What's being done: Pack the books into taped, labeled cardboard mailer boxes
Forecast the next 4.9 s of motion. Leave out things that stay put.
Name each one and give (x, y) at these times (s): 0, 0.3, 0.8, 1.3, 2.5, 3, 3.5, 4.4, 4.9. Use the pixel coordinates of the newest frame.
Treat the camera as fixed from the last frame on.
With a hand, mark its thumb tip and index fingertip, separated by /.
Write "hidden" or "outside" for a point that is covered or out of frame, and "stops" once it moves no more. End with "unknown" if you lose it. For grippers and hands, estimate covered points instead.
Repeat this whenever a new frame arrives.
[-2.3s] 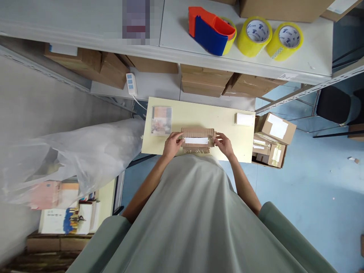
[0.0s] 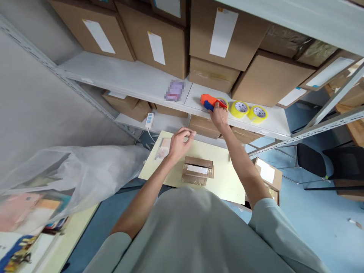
orange and blue tape dispenser: (213, 104) (199, 137) (197, 165) (195, 166) (195, 169) (199, 178) (200, 177) (192, 159) (190, 161)
left hand: (193, 133)/(189, 140) (178, 148)/(179, 142) (182, 163)/(186, 160) (180, 165)/(185, 163) (187, 168)/(185, 166) (186, 170)/(187, 172) (188, 168)/(188, 172) (185, 160)/(186, 166) (188, 167)/(186, 164)
right hand: (210, 110)/(215, 106) (197, 143)/(204, 137) (196, 171)/(203, 164) (196, 176)/(202, 165) (195, 180)/(202, 170) (197, 184)/(202, 176) (198, 177)/(209, 178) (186, 158)/(201, 160) (184, 160)/(198, 161)

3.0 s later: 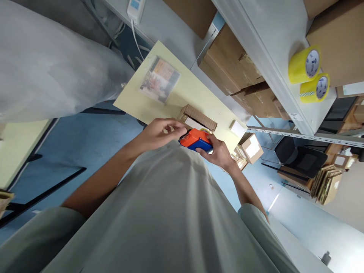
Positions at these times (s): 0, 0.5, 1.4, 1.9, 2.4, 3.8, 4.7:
orange and blue tape dispenser: (197, 141) (201, 142) (202, 116) (197, 118) (202, 127) (204, 126) (230, 147)
left hand: (190, 131)/(187, 131) (188, 124)/(185, 128) (183, 109)/(181, 115) (183, 118)/(182, 113) (189, 126)/(195, 119) (182, 110)/(177, 113) (185, 114)/(177, 114)
right hand: (194, 149)/(202, 140) (201, 143)/(210, 146) (194, 112)/(212, 123) (190, 113)/(207, 123) (198, 126)/(211, 131) (202, 123)/(207, 127) (225, 145)/(233, 152)

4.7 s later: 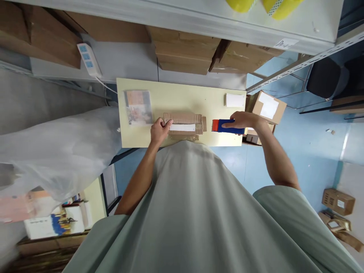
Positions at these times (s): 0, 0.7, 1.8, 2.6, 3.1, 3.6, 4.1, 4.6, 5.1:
small cardboard mailer box: (184, 126) (183, 126) (181, 131) (181, 131) (183, 126) (182, 127) (182, 110) (181, 119) (179, 112)
orange and blue tape dispenser: (227, 126) (211, 127) outside outside stops
left hand: (170, 121)/(163, 126) (170, 121)/(163, 127) outside (157, 121)/(157, 120) (171, 126)/(169, 126) (165, 124)/(168, 128) (165, 128)/(167, 122) (162, 122)/(162, 114) (158, 122)/(156, 115)
right hand: (220, 128)/(233, 129) (207, 129)/(212, 128) outside (196, 107)/(200, 101) (195, 124)/(197, 120) (198, 122)/(197, 120) (203, 122)/(199, 119) (198, 117)/(199, 114) (199, 119)/(200, 117)

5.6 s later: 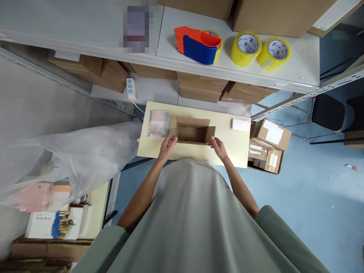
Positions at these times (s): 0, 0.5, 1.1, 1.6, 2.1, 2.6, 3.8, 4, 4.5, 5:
plastic-wrapped book: (159, 124) (159, 124) (159, 124) (159, 124) (158, 122) (157, 120) (195, 122) (200, 126) (200, 129) (189, 129)
left hand: (177, 137)/(174, 141) (179, 145)/(175, 137) (179, 145)/(176, 139) (154, 132)/(149, 127) unknown
right hand: (212, 136)/(209, 139) (207, 132)/(204, 125) (208, 131)/(205, 125) (190, 130)/(190, 128) (190, 141)/(192, 140) (200, 140)/(200, 139) (209, 124)/(209, 121) (213, 130)/(213, 127) (215, 132)/(215, 130) (204, 126)/(202, 122)

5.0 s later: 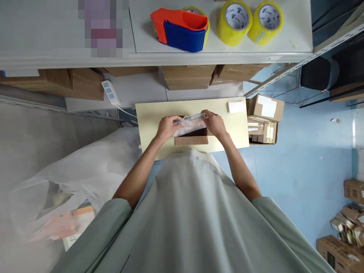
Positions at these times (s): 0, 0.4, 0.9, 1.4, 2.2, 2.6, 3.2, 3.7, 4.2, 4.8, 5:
small cardboard mailer box: (191, 134) (191, 134) (191, 134) (186, 134) (185, 134) (185, 130) (184, 133) stops
plastic-wrapped book: (190, 124) (187, 129) (189, 130) (188, 132) (180, 132) (180, 132) hidden hidden hidden hidden hidden
left hand: (184, 125)/(184, 122) (180, 131)/(182, 128) (180, 133)/(185, 132) (177, 134)/(182, 133) (168, 147)/(170, 138) (170, 137)/(166, 132) (170, 137)/(171, 130) (171, 135)/(170, 131) (170, 135)/(170, 132) (160, 112)/(161, 109) (146, 79)/(149, 75)
right hand: (204, 117)/(200, 114) (199, 123)/(196, 120) (198, 124)/(196, 122) (198, 120)/(198, 123) (197, 130)/(195, 128) (200, 125)/(200, 125) (199, 129)/(199, 130) (199, 131)/(200, 131) (199, 131)/(199, 132) (192, 96)/(190, 91) (177, 43)/(182, 21)

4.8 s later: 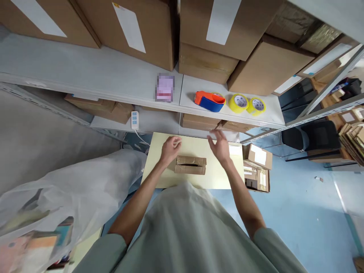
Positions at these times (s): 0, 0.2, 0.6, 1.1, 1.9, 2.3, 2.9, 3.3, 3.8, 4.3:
orange and blue tape dispenser: (210, 102) (210, 102) (210, 100) (193, 149) (191, 169) (188, 170) (200, 173) (184, 165) (178, 165) (183, 168)
left hand: (180, 143)/(181, 141) (184, 122)/(187, 120) (180, 126)/(182, 125) (163, 146)/(166, 140) (162, 164)/(171, 162) (165, 166)/(168, 163) (167, 167)/(168, 170) (174, 162)/(172, 165) (178, 163)/(177, 164) (180, 173)/(181, 160)
right hand: (209, 137)/(207, 133) (207, 107)/(212, 99) (203, 104)/(211, 100) (188, 156)/(199, 146) (185, 177)/(196, 167) (181, 179)/(192, 168) (190, 175)/(204, 174) (174, 166)/(191, 167) (170, 165)/(185, 166) (176, 169)/(189, 169)

